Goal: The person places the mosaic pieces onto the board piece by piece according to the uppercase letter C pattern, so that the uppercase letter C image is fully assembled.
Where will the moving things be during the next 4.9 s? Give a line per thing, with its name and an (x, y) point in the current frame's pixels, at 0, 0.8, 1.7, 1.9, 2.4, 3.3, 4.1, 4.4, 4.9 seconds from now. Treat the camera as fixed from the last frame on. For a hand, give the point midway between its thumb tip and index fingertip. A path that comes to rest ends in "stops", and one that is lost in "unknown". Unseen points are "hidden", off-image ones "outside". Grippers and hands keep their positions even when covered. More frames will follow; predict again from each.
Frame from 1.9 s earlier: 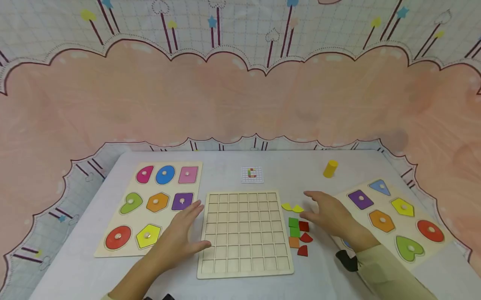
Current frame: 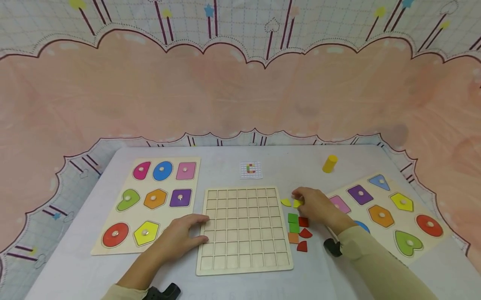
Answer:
yellow quarter-circle mosaic piece: (297, 203) (297, 202) (295, 202) (296, 203) (292, 200) (258, 198) (252, 202) stops
right hand: (289, 202) (290, 200) (288, 202) (289, 202) (284, 198) (252, 198) (247, 202) stops

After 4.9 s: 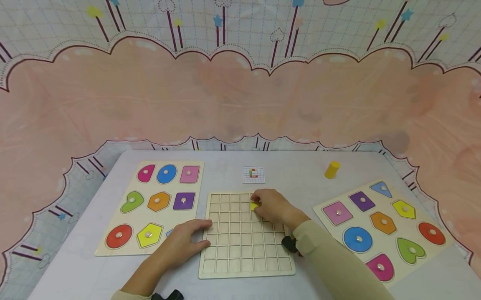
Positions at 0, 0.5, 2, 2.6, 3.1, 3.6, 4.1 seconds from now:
right hand: (249, 205) (262, 203) (297, 222) stops

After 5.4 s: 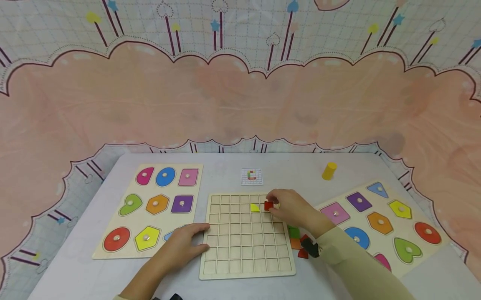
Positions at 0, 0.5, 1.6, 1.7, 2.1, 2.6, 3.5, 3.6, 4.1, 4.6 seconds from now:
red square mosaic piece: (269, 206) (255, 204) (245, 207) stops
right hand: (263, 205) (250, 204) (240, 205) (240, 206) (238, 208) (243, 203) (277, 208) stops

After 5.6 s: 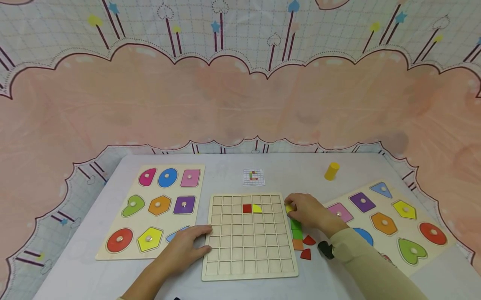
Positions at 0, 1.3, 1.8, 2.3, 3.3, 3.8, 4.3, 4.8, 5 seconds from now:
yellow quarter-circle mosaic piece: (289, 208) (289, 210) (289, 208) (278, 204) (249, 203) (242, 205) (239, 209) stops
right hand: (281, 208) (284, 209) (285, 205) (273, 203) (245, 202) (236, 204) (233, 208) stops

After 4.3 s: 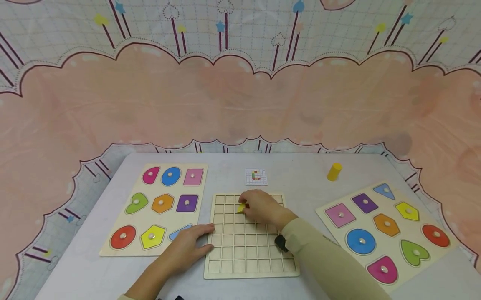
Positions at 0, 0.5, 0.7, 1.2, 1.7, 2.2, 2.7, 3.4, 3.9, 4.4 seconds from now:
right hand: (236, 207) (235, 207) (235, 208) (235, 208) (243, 204) (270, 207) (286, 216) (294, 218) (292, 220) (291, 220)

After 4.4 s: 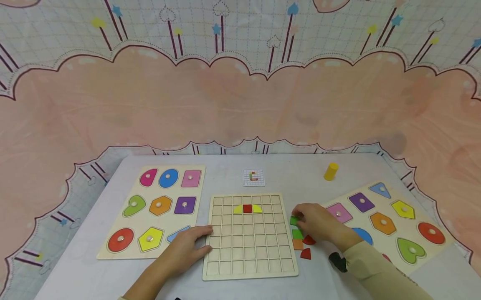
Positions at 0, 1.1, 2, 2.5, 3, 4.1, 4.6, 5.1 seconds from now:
green square mosaic piece: (294, 221) (295, 220) (269, 212) (253, 214) (242, 216) (237, 217) stops
right hand: (289, 220) (289, 220) (265, 213) (248, 214) (237, 216) (232, 217) (232, 217) (235, 215)

